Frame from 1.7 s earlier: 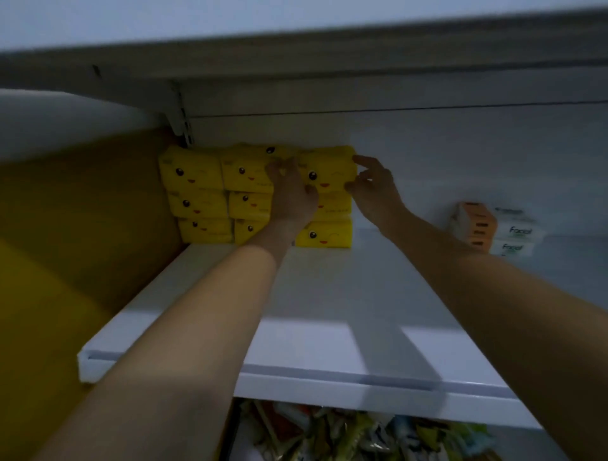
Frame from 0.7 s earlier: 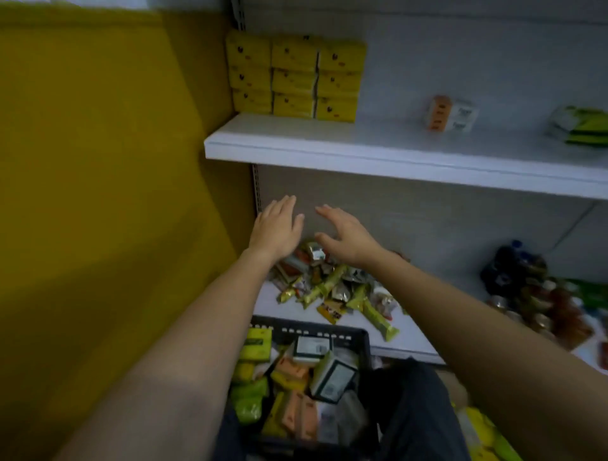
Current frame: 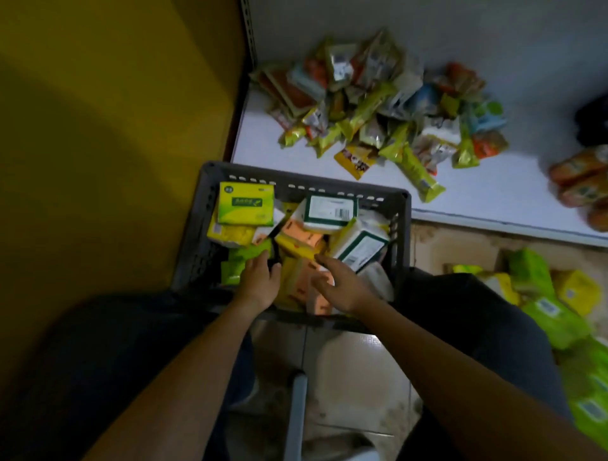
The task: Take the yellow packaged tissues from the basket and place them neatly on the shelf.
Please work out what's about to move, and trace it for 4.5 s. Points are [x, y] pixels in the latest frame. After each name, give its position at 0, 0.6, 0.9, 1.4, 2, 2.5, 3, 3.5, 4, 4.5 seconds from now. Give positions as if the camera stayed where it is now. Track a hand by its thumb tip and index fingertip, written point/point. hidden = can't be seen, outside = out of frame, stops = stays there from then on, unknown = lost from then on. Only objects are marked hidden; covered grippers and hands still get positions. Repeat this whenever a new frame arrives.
yellow cartoon-face tissue pack: [286, 283] [292, 286] [291, 286] [266, 252] hidden hidden hidden outside outside hidden
orange and white Facial tissue pack: [303, 279] [302, 279] [302, 280] [297, 285] outside hidden hidden hidden hidden hidden
left hand: [276, 262]/[264, 247] [298, 266]/[294, 263] [292, 268]/[289, 264] [257, 239]/[252, 227] unknown

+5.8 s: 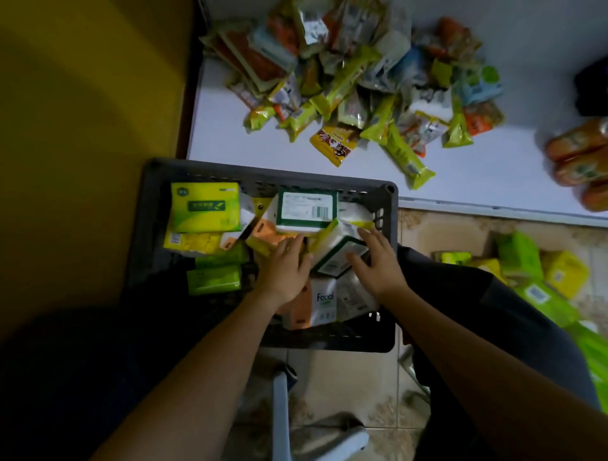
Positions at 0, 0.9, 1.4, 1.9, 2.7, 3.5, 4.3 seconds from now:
yellow cartoon-face tissue pack: [355, 216] [355, 216] [344, 230] [343, 228] [365, 261] hidden hidden
green, yellow and white tissue pack: [337, 249] [259, 253] [263, 279] stops
green, yellow and white tissue pack: [307, 210] [307, 210] [270, 208] [273, 208] [278, 212] stops
left hand: [309, 250]/[301, 229] [335, 229]/[334, 209] [311, 231]/[306, 217] [315, 224]/[313, 214] [325, 216]/[249, 171] unknown
right hand: [349, 250]/[358, 225] [351, 240]/[355, 224] [346, 225]/[348, 204] [347, 216]/[347, 210] [443, 192]/[415, 183] unknown

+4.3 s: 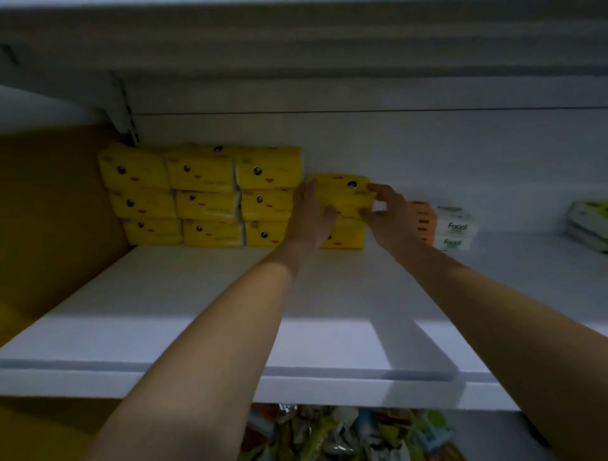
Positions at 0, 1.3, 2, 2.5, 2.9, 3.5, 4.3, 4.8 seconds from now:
left hand: [329, 203]/[312, 177] outside outside outside outside outside unknown
right hand: [361, 207]/[365, 183] outside outside outside outside outside unknown

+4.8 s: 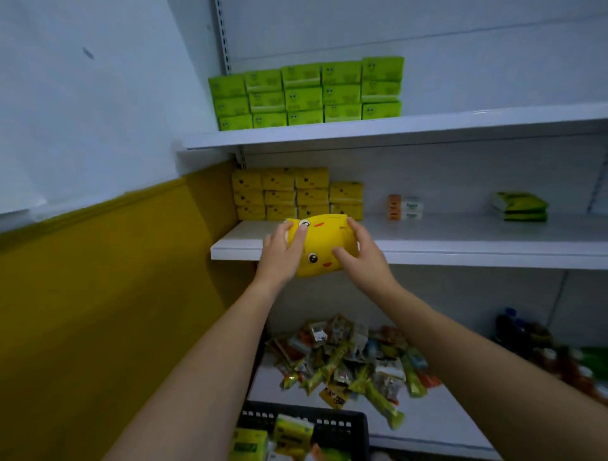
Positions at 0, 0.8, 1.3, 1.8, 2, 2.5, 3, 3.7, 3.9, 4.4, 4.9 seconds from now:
yellow cartoon-face tissue pack: [321, 244] [354, 175] [349, 176] stops
yellow cartoon-face tissue pack: [238, 460] [238, 460] [238, 460] [238, 460] [238, 460] [238, 460] [238, 460] [238, 460] [238, 460] [238, 460] [246, 443]
green, yellow and white tissue pack: [294, 431] [294, 431] [294, 431] [294, 431] [294, 431] [294, 431] [294, 431] [318, 443] stops
yellow-green tissue pack with leaf label: [248, 445] [248, 445] [248, 445] [248, 445] [248, 445] [248, 445] [242, 443] [246, 447] [246, 447] [239, 458] outside
left hand: [303, 222]/[295, 217] [345, 175]/[340, 162] [334, 179]/[331, 165] [335, 205]/[328, 198] [315, 233]/[307, 223] [268, 373]/[258, 362] [274, 436]/[267, 428] [306, 438]/[298, 430] [304, 434]/[298, 429] [285, 431]/[282, 433] [244, 434]/[236, 432]
right hand: [332, 245]/[346, 213] [366, 183]/[365, 170] [361, 183]/[363, 170] [339, 218]/[342, 204] [321, 247]/[322, 231] [278, 387]/[280, 366] [298, 444]/[301, 428] [321, 429]/[329, 425] [322, 430]/[331, 424] [288, 420]/[288, 418] [263, 426]/[264, 423]

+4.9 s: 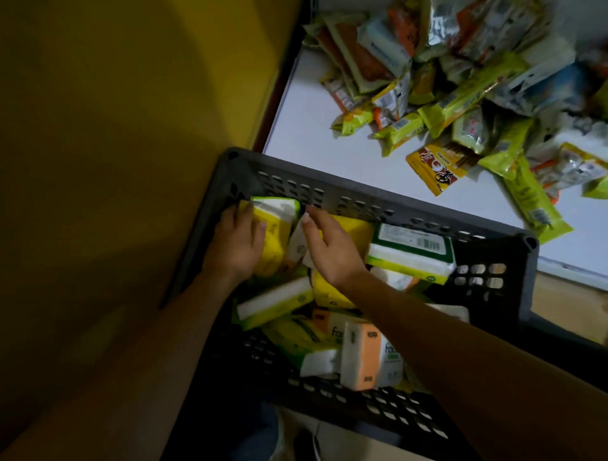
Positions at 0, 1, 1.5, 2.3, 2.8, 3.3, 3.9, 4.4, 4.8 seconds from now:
left hand: [263, 221]/[247, 204] [267, 239]/[222, 220] unknown
right hand: [304, 217]/[303, 204] [317, 212]/[310, 223] unknown

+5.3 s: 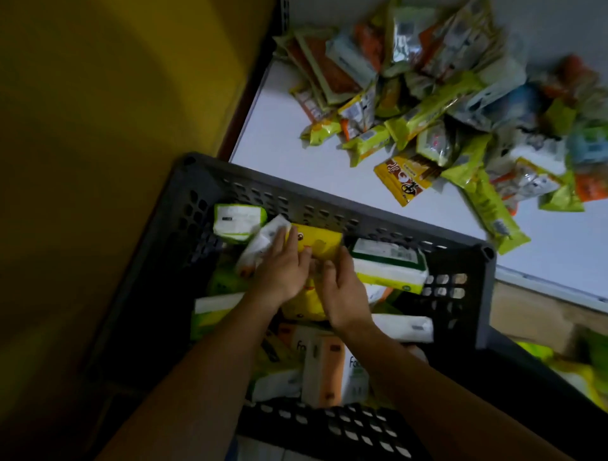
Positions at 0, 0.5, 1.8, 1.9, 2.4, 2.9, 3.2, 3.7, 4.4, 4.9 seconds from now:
yellow cartoon-face tissue pack: [317, 244] [309, 241] [307, 356] hidden hidden hidden hidden hidden hidden hidden
left hand: [306, 245]/[291, 221] [302, 249]/[296, 223] [258, 308]/[189, 228] unknown
right hand: [327, 260]/[340, 241] [316, 239]/[330, 225] [386, 301]/[395, 216] unknown

